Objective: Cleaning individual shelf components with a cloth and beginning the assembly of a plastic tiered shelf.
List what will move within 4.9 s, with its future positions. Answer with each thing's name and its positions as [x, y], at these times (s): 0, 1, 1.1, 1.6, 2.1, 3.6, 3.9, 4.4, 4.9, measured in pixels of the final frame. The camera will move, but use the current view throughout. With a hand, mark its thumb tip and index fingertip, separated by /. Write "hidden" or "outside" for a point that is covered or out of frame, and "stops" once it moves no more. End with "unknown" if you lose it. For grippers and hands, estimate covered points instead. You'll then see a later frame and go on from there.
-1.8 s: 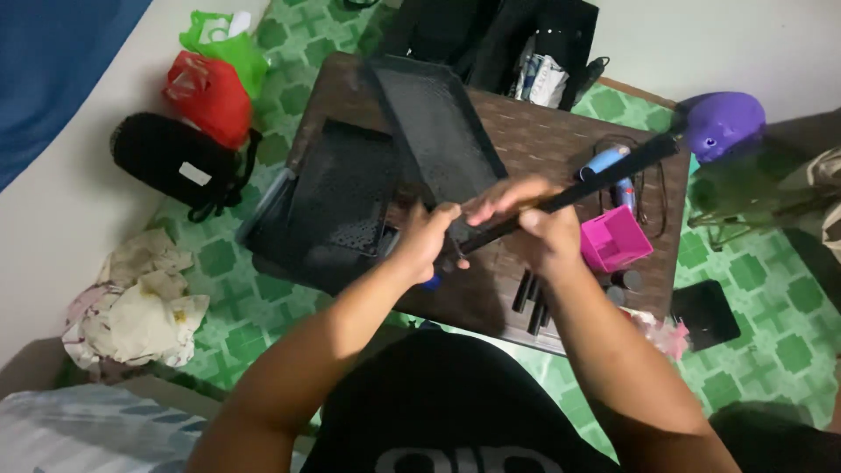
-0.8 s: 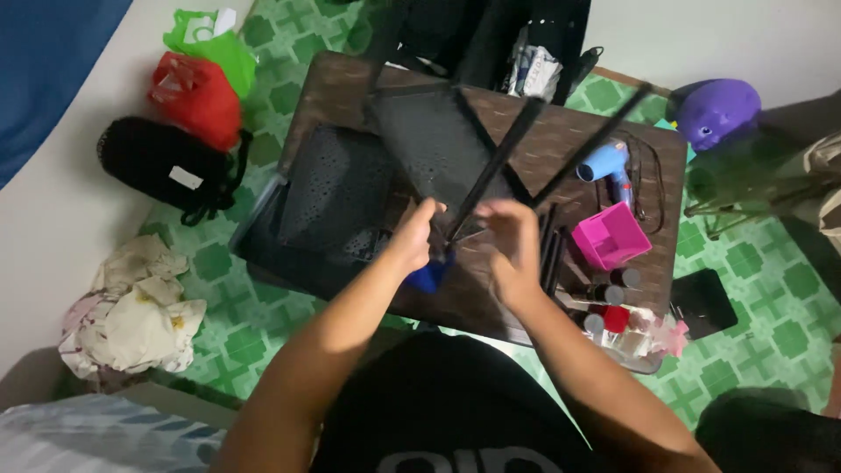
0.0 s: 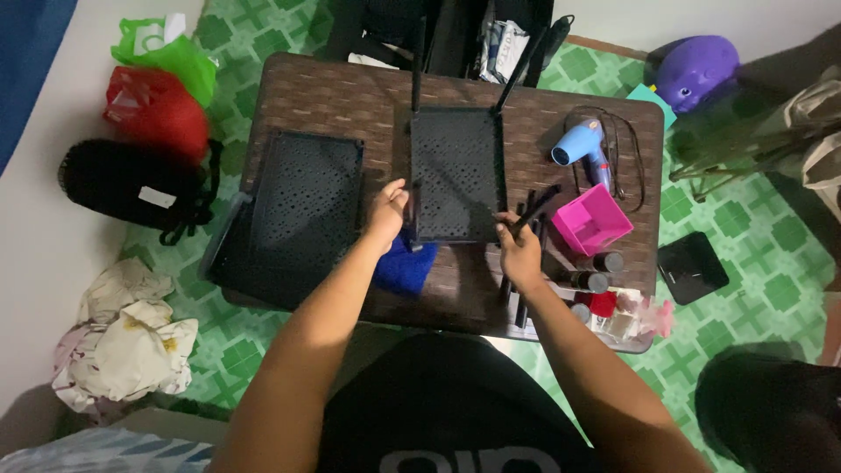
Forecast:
black shelf tray with corner poles: [456, 175] [458, 154] [459, 152] [457, 148] stops
black shelf pole: [411, 221] [404, 203] [402, 196] [413, 191] [410, 184] [381, 174] [388, 175] [407, 186] [405, 185]
left hand: [408, 192]/[410, 184] [414, 210]/[409, 206] [413, 207]/[407, 205] [411, 209]/[415, 199] [416, 202]/[414, 191] [385, 169]/[389, 169] [394, 170]/[392, 167] [415, 187]/[412, 183] [411, 187]/[412, 186]
right hand: [499, 226]/[497, 217] [485, 217]/[494, 202] stops

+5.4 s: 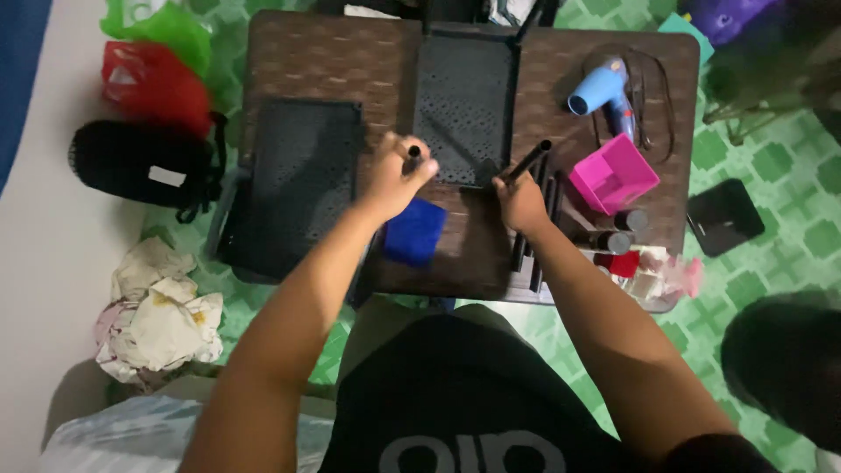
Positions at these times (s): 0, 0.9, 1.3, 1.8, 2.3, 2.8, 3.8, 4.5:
black shelf pole: [413, 160] [412, 155] [410, 173] [375, 125] [412, 197] [448, 156] [408, 182] [401, 171]
left hand: [437, 167]/[429, 159] [435, 159]/[414, 168] [422, 177]/[417, 175] [418, 172]/[410, 161] [401, 231]/[393, 193] [376, 199]/[376, 190] [411, 198]/[412, 204] [408, 193]/[405, 176]
right hand: [496, 181]/[502, 177] [497, 183]/[502, 179] [498, 180]/[506, 167] [498, 183]/[504, 179] [478, 233]/[480, 201] [420, 171]/[424, 166] [402, 200]/[408, 198] [421, 206]/[412, 178]

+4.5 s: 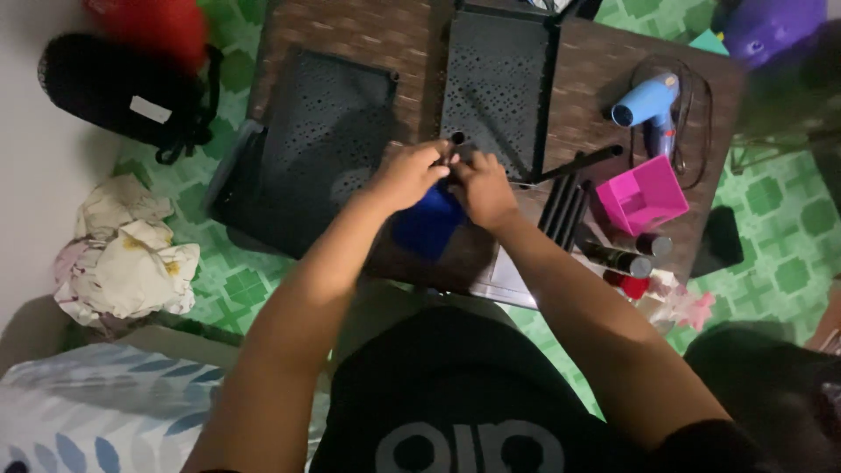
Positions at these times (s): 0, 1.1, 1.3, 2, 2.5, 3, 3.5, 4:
black shelf tray with corner poles: [498, 93] [498, 96] [498, 96] [508, 102] [508, 106] [477, 124] stops
black shelf pole: [452, 147] [452, 156] [453, 152] [450, 165] [464, 172] [434, 192] stops
left hand: [446, 171]/[446, 153] [446, 169]/[443, 157] [454, 166]/[451, 152] [458, 163]/[444, 169] [462, 174]/[451, 171] [383, 211]/[379, 200] [278, 186]/[263, 161] [267, 166]/[270, 163]
right hand: [452, 187]/[449, 156] [455, 181]/[445, 168] [456, 185]/[446, 173] [457, 190]/[447, 182] [458, 191]/[458, 182] [474, 244]/[478, 226] [393, 256]/[392, 253] [511, 272]/[529, 263]

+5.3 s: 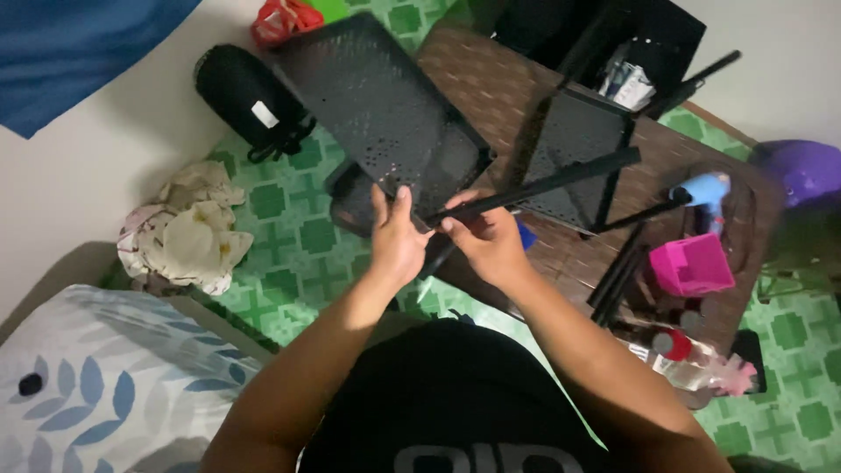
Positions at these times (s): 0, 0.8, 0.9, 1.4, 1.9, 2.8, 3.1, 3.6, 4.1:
black perforated shelf tray: [381, 113] [451, 114] [441, 129] [479, 188] [543, 204] [566, 152] [562, 149] [563, 157] [573, 159]
black shelf pole: [536, 187] [478, 251] [432, 229] [314, 151] [394, 157] [503, 121] [494, 124] [494, 153] [471, 188]
left hand: [404, 190]/[392, 167] [394, 194]/[405, 187] [378, 184]/[389, 177] [368, 189]/[398, 195] [438, 188]/[462, 200] [552, 156]/[555, 154] [541, 156]/[541, 154] [544, 162]/[545, 162] [528, 174]/[505, 162]
right hand: [447, 225]/[451, 206] [391, 256]/[403, 233] [430, 261]/[434, 230] [568, 236]/[562, 227] [703, 207]/[707, 179] [659, 117]/[670, 95] [650, 115]/[653, 104] [656, 116]/[656, 106] [685, 90]/[665, 94]

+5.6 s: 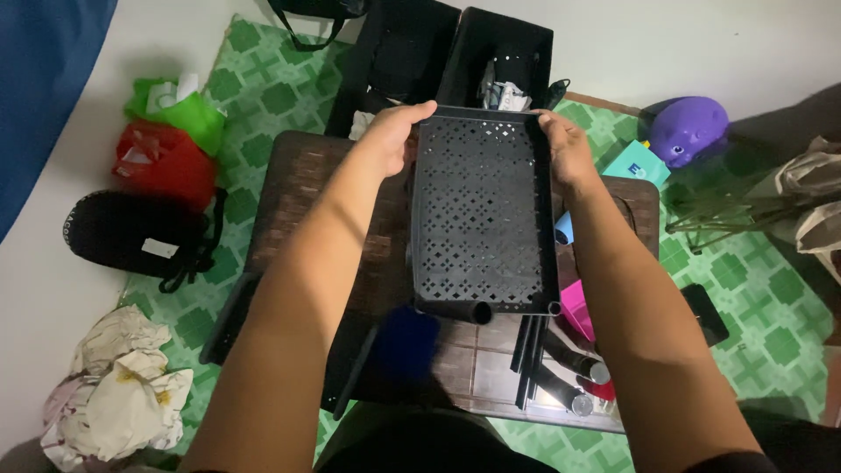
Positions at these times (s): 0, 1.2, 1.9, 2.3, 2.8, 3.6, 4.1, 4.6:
black perforated shelf tray: [484, 210] [479, 214] [511, 212] [512, 186] [513, 212] [510, 224] stops
black shelf pole: [455, 310] [483, 273] [496, 210] [388, 184] [443, 171] [458, 172] [455, 156] [437, 170]
left hand: [431, 103]/[435, 113] [427, 106]/[427, 122] [448, 249]/[443, 232] [439, 284]/[419, 280] [448, 278]/[422, 281] [442, 282]/[425, 280] [444, 287]/[424, 277] [442, 273]/[424, 270]
right hand: [545, 115]/[526, 113] [544, 120]/[526, 113] [639, 176]/[630, 175] [590, 276]/[564, 256] [578, 291]/[557, 270] [568, 297]/[552, 285] [566, 296]/[545, 279] [581, 318]/[549, 287]

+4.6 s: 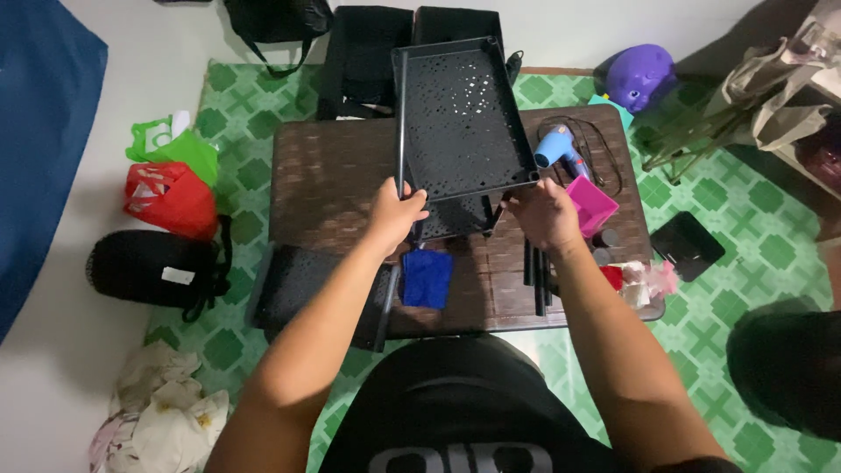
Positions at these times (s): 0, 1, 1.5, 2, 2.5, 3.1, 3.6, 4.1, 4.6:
black shelf pole: [401, 125] [386, 131] [386, 131] [382, 132] [378, 133] [375, 133] [370, 133] [370, 137] [373, 124]
left hand: [425, 192]/[410, 194] [418, 193]/[405, 197] [419, 193]/[406, 196] [423, 192]/[404, 197] [420, 194]/[401, 195] [418, 194]/[397, 196] [417, 193]/[396, 197] [414, 190]/[398, 203] [412, 182]/[395, 185]
right hand: [546, 179]/[514, 169] [545, 181]/[521, 177] [528, 182]/[515, 178] [533, 181]/[517, 177] [532, 185]/[509, 172] [529, 187]/[509, 184] [525, 182]/[510, 168] [523, 179]/[506, 168] [518, 173]/[504, 162]

